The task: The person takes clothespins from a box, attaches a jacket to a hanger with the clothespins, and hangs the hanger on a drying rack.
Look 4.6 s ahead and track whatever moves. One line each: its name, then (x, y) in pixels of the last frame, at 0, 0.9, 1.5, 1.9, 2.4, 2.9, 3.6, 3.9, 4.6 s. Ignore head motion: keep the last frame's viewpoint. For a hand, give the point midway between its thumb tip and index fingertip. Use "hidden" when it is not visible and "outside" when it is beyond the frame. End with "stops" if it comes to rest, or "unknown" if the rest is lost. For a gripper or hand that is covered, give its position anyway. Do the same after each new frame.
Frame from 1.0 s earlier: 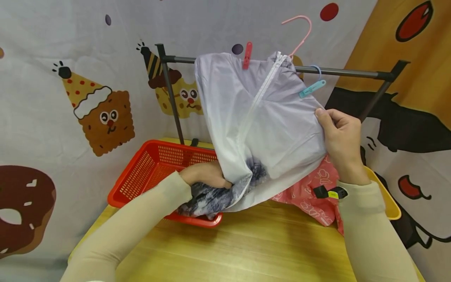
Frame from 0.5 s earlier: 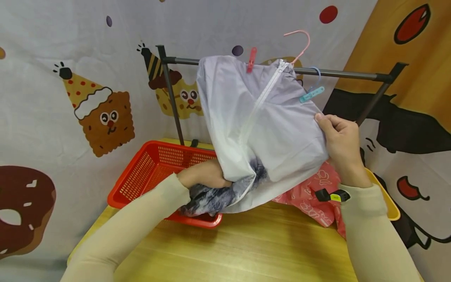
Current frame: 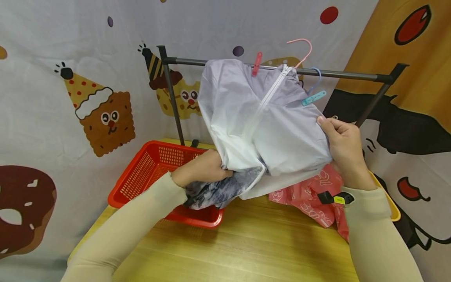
lavender and white jacket pinned to a pink hanger: (261, 129) (261, 125) (264, 119) (273, 111) (282, 109) (284, 109) (274, 119) (272, 124) (267, 143)
left hand: (233, 169) (239, 149) (257, 136) (273, 135) (287, 148) (288, 150) (259, 146) (246, 141) (236, 158)
right hand: (318, 122) (319, 122) (327, 119) (339, 116) (345, 114) (347, 114) (337, 121) (334, 125) (323, 129)

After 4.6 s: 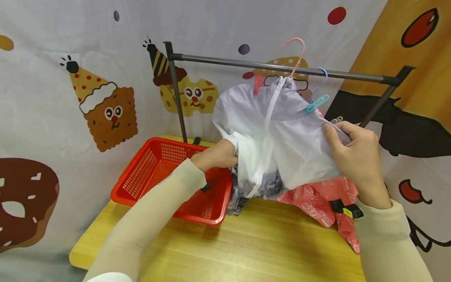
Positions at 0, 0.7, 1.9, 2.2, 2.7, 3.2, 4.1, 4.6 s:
lavender and white jacket pinned to a pink hanger: (271, 143) (270, 146) (262, 152) stops
left hand: (240, 157) (232, 156) (227, 158) (225, 161) (228, 168) (243, 166) (240, 157) (232, 155)
right hand: (328, 131) (322, 127) (304, 138) (303, 139) (301, 140) (298, 142) (300, 145) (305, 148)

